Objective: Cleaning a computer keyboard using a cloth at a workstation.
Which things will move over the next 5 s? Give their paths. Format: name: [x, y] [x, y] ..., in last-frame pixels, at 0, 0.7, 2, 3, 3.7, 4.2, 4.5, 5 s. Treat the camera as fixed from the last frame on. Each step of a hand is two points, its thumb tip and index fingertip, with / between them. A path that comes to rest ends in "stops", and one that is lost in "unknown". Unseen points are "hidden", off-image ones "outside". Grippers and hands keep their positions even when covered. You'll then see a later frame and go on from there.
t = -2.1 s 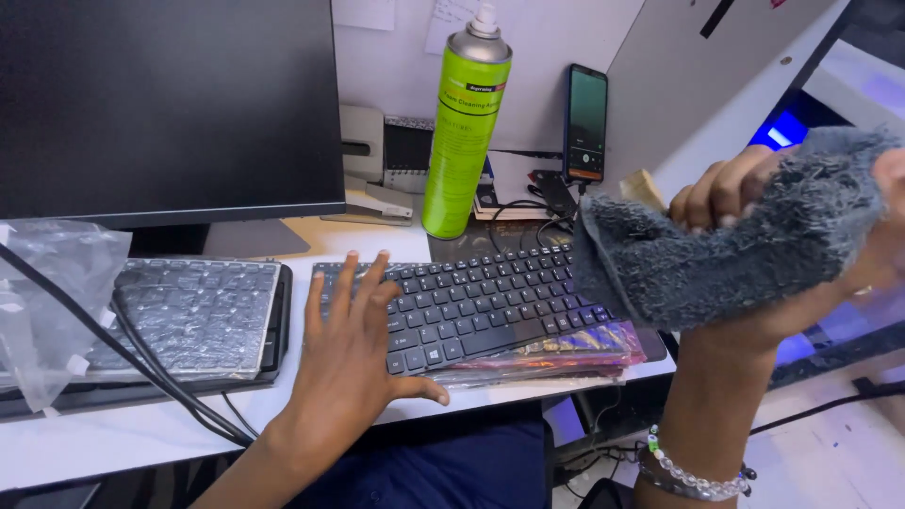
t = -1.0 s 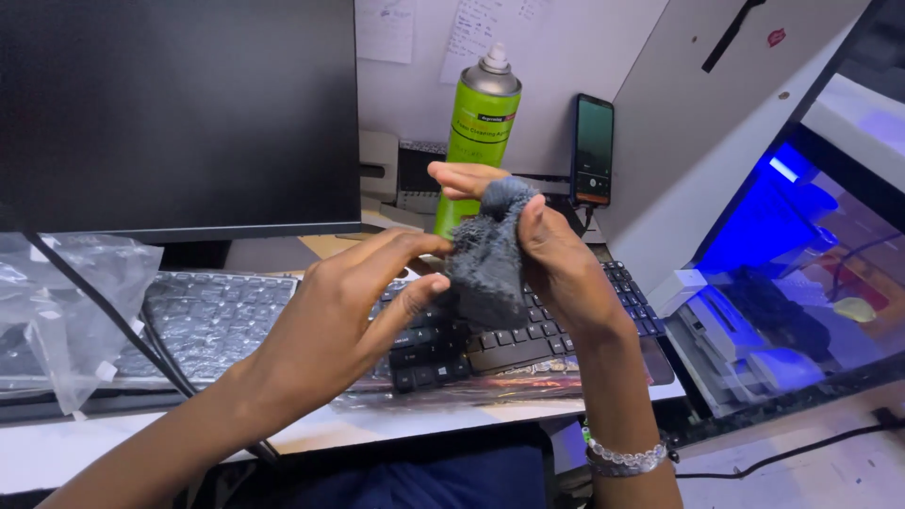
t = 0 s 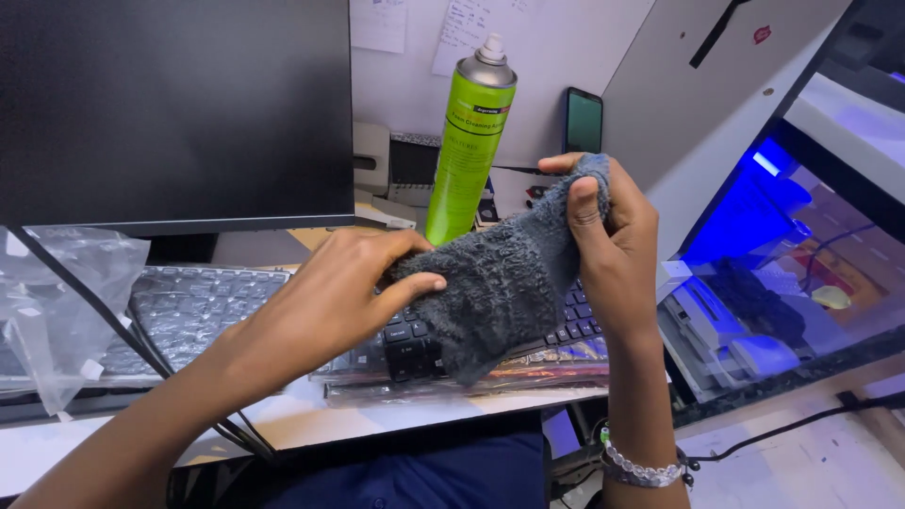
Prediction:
dark gray cleaning cloth: [502, 280] [397, 363] [478, 312] [472, 314] [482, 313] [478, 315] [461, 309] [485, 316]
left hand: [443, 282]/[435, 254] [425, 251]/[411, 245] [416, 385]/[388, 285] [412, 389]/[389, 289] [415, 388]/[394, 284] stops
right hand: [581, 175]/[539, 176] [380, 336]/[383, 304] [398, 345]/[394, 327] [394, 347]/[383, 330] [416, 347]/[401, 331] [405, 339]/[396, 327] [435, 317]/[418, 293] [426, 356]/[414, 332]

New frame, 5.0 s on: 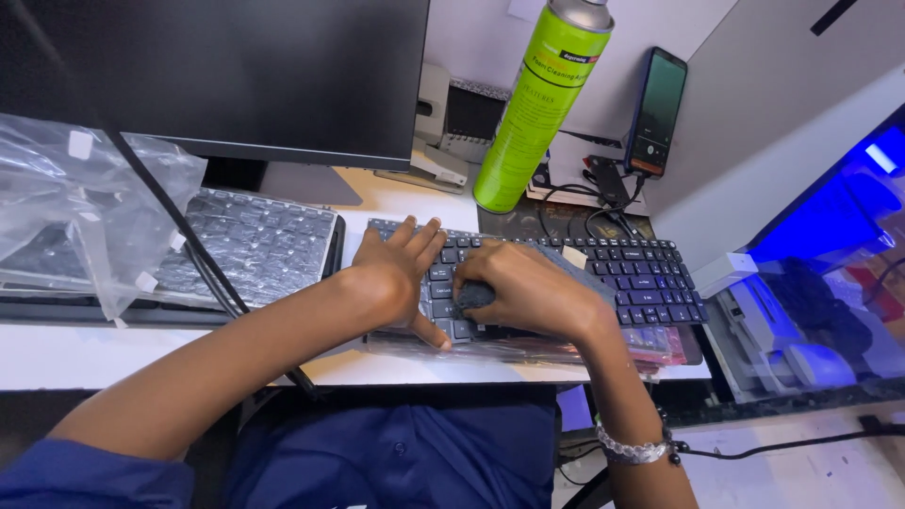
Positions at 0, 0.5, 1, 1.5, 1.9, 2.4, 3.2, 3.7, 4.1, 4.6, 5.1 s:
dark gray cleaning cloth: [537, 286] [538, 288] [540, 287] [544, 287] [529, 291] [507, 295] [526, 288] [528, 288] [529, 288] [537, 291] [539, 291]
right hand: [471, 318]/[459, 292] [481, 320]/[458, 300] [480, 315]/[456, 300] [479, 312]/[459, 294] [461, 313]/[443, 297] [464, 309]/[450, 289] [443, 314]/[435, 290] [447, 313]/[432, 291] [452, 321]/[438, 302] [481, 314]/[460, 297] [476, 315]/[456, 296]

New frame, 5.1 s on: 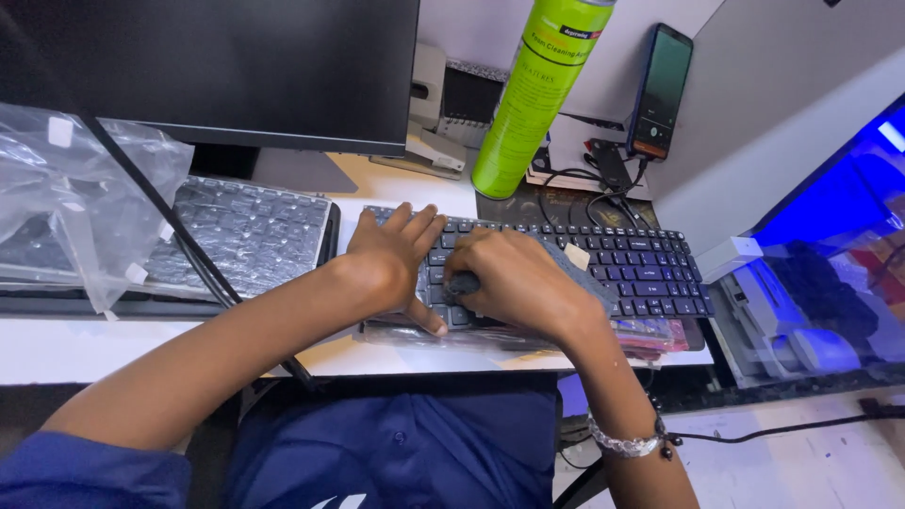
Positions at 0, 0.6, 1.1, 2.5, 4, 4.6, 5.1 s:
dark gray cleaning cloth: [537, 277] [542, 278] [527, 289] [536, 273] [520, 309] [504, 301] [509, 308]
left hand: [450, 331]/[440, 223] [449, 334]/[439, 224] [451, 333]/[440, 223] [455, 341]/[438, 225] [436, 354]/[456, 233] [438, 343]/[454, 230] [416, 334]/[459, 227]
right hand: [473, 303]/[452, 283] [474, 301]/[456, 284] [480, 297]/[463, 280] [475, 286]/[461, 265] [462, 309]/[453, 287] [440, 322]/[434, 293] [443, 336]/[439, 307]

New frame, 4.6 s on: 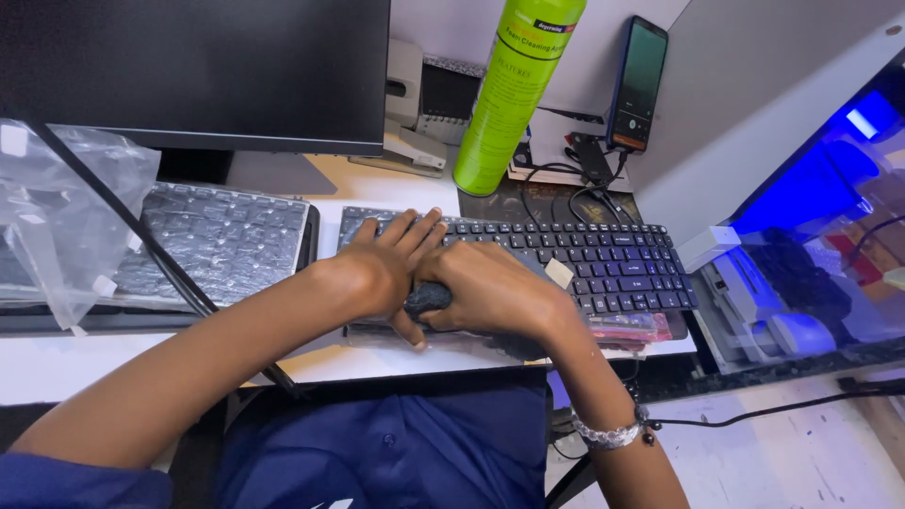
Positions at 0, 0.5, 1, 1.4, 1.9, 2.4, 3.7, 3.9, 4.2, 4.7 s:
dark gray cleaning cloth: [492, 300] [497, 306] [513, 306] [516, 304] [517, 304] [531, 308] [517, 318] [519, 314] [515, 314] [533, 305]
left hand: [427, 344]/[440, 230] [405, 335]/[445, 226] [427, 344]/[441, 230] stops
right hand: [428, 323]/[422, 294] [431, 337]/[427, 307] [456, 310]/[450, 285] [458, 311]/[456, 287] [458, 313]/[456, 290] [478, 321]/[471, 298] [466, 334]/[456, 311] [458, 317]/[449, 293] [451, 315]/[444, 289] [479, 285]/[473, 258]

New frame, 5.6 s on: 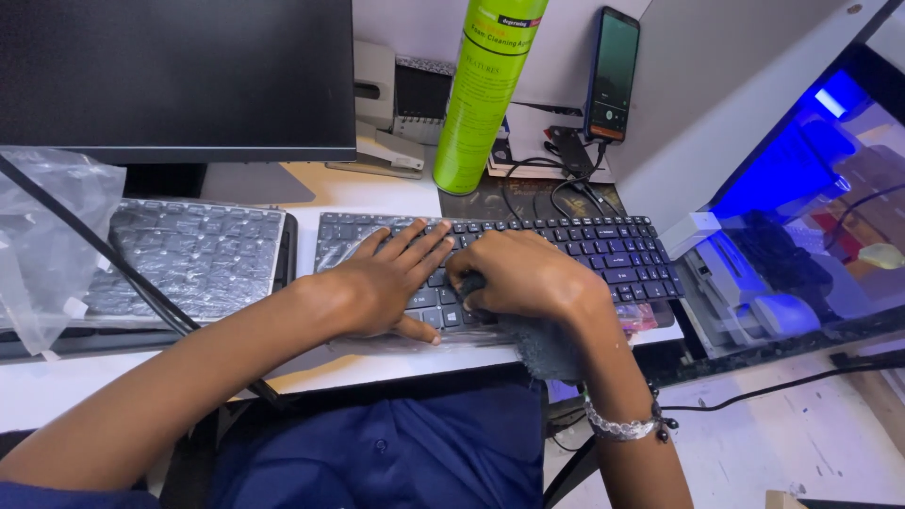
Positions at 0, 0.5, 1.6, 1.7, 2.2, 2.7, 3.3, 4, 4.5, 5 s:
dark gray cleaning cloth: [529, 322] [534, 321] [558, 301] [548, 306] [542, 318] [523, 324] [543, 317] [542, 318] [586, 315] [703, 226]
left hand: [443, 337]/[446, 244] [440, 337]/[447, 242] [423, 333]/[430, 241] [422, 332]/[430, 242] [422, 332]/[428, 242] [423, 333]/[429, 242] [422, 334]/[428, 241] [418, 335]/[428, 242] [417, 336]/[427, 240] [410, 341]/[432, 234]
right hand: [471, 309]/[462, 293] [470, 314]/[457, 304] [517, 275]/[510, 251] [495, 288]/[489, 264] [494, 303]/[486, 282] [470, 316]/[459, 293] [499, 309]/[491, 284] [495, 305]/[492, 277] [548, 302]/[544, 270] [693, 169]/[730, 159]

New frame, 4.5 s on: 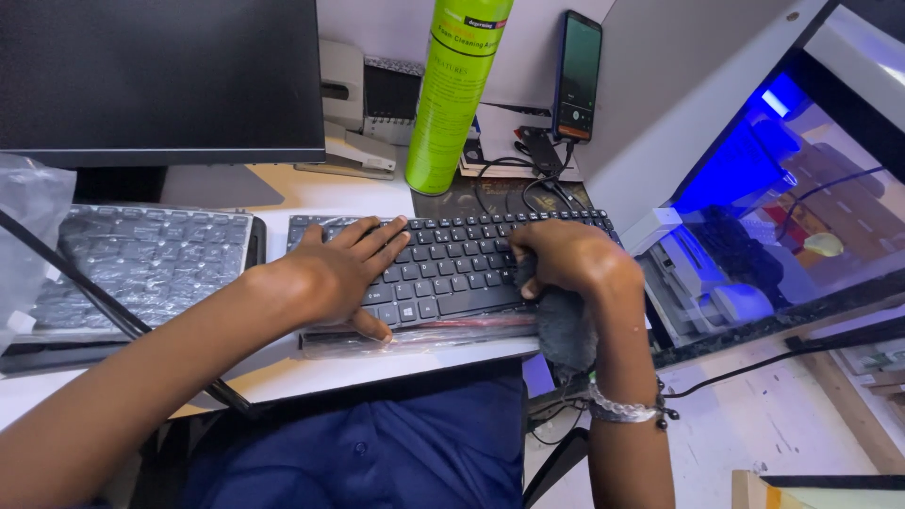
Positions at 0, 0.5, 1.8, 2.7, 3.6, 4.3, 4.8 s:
dark gray cleaning cloth: [560, 308] [665, 220] [589, 187] [470, 257] [562, 249] [495, 232] [452, 234]
left hand: [395, 336]/[403, 240] [389, 341]/[407, 234] [393, 342]/[409, 234] [403, 342]/[373, 226] [399, 343]/[359, 219] stops
right hand: [524, 298]/[518, 267] [655, 165]/[688, 155] [620, 206]/[609, 153] [448, 310]/[434, 220] [536, 265]/[530, 210] [468, 250]/[466, 200] [429, 251]/[420, 198]

